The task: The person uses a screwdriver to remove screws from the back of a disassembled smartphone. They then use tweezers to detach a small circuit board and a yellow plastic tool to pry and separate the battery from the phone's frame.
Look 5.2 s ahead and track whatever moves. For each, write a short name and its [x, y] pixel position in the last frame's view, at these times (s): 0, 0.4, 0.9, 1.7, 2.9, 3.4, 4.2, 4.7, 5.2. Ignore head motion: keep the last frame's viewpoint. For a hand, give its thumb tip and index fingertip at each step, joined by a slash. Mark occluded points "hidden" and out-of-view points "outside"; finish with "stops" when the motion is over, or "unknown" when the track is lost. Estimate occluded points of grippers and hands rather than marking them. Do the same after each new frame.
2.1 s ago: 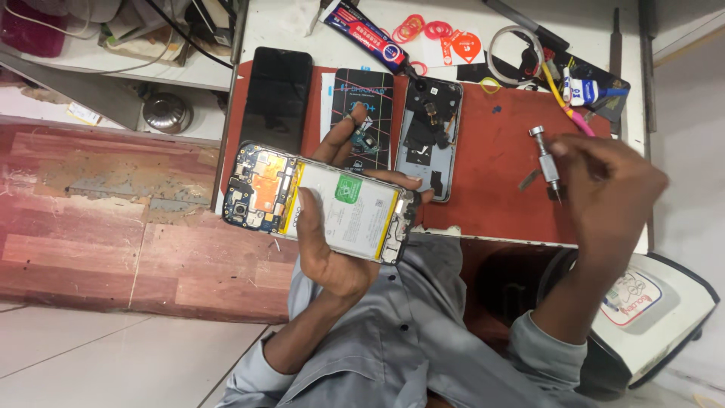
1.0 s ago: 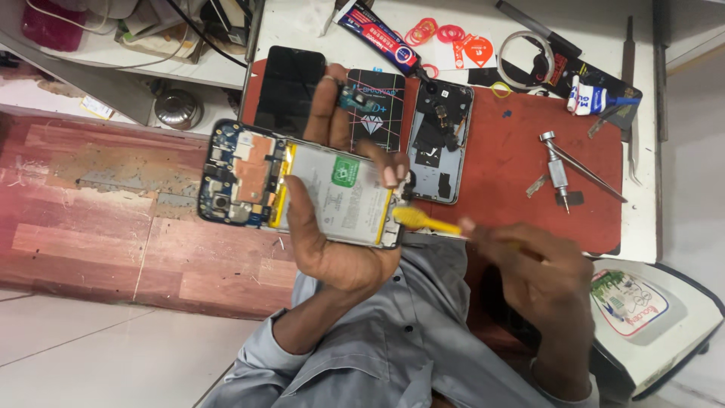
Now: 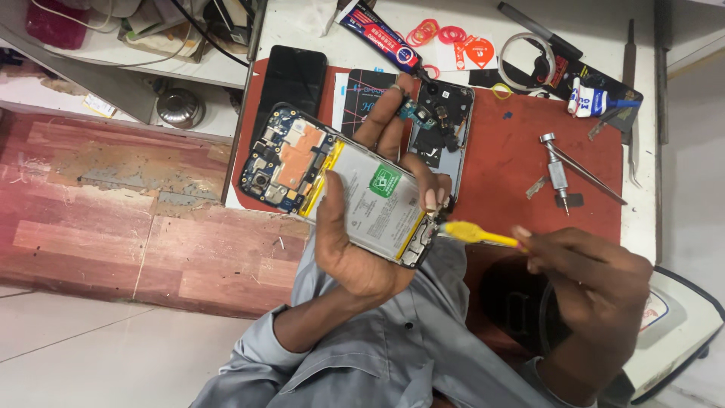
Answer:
opened smartphone with exposed battery: [343, 186] [319, 184] [321, 179] [352, 179] [322, 181] [327, 180] [323, 197] stops
yellow and pink toothbrush: [510, 241] [545, 218] [535, 212] [527, 218] [472, 248] [484, 269] [494, 243] [477, 245] [500, 222]
small blue-green circuit board: [418, 114] [385, 106] [391, 101] [425, 105] [391, 100] [388, 100] [392, 113] stops
left hand: [322, 175]/[397, 103] [289, 174]/[364, 91] [289, 180]/[366, 88] [324, 161]/[399, 92] [304, 182]/[367, 91] [299, 175]/[362, 90] [315, 203]/[364, 104] [331, 207]/[363, 106] [318, 197]/[361, 102]
right hand: [538, 255]/[521, 223] [581, 238]/[559, 208] [561, 225]/[552, 218] [569, 250]/[555, 214] [513, 269]/[491, 236] [523, 280]/[501, 265] [538, 264]/[516, 226] [527, 264]/[499, 231] [531, 241]/[523, 207]

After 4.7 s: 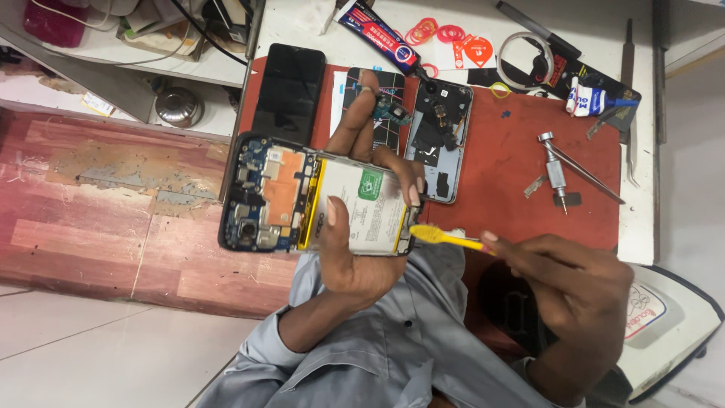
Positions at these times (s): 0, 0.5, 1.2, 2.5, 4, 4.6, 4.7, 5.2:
opened smartphone with exposed battery: [319, 196] [321, 192] [330, 179] [332, 174] [357, 183] [348, 180] [351, 182] [338, 179]
yellow and pink toothbrush: [477, 245] [500, 223] [510, 233] [492, 236] [500, 243] [491, 249] [496, 248] [475, 255]
small blue-green circuit board: [391, 110] [391, 108] [391, 100] [408, 104] [444, 126] [436, 122] [438, 126] [427, 115]
left hand: [331, 205]/[364, 105] [319, 195]/[362, 101] [299, 162]/[366, 89] [308, 157]/[383, 92] [335, 156]/[421, 108] [336, 164]/[414, 111] [339, 165]/[413, 110] [331, 166]/[405, 102]
right hand: [526, 264]/[498, 231] [531, 242]/[523, 207] [553, 253]/[529, 225] [544, 260]/[514, 224] [547, 269]/[518, 230] [534, 276]/[511, 237] [536, 269]/[513, 233] [519, 266]/[494, 236]

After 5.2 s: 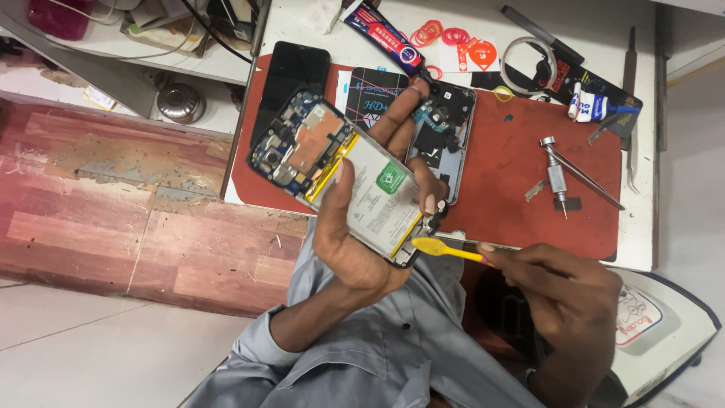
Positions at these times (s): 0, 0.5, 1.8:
opened smartphone with exposed battery: [343, 178] [346, 175] [381, 207]
yellow and pink toothbrush: [477, 257] [469, 257] [577, 167]
small blue-green circuit board: [433, 116] [432, 115] [482, 175]
left hand: [338, 164]/[411, 103] [339, 163]/[409, 104] [405, 231]/[464, 162]
right hand: [521, 269]/[497, 238] [516, 272]/[487, 243] [572, 178]/[592, 157]

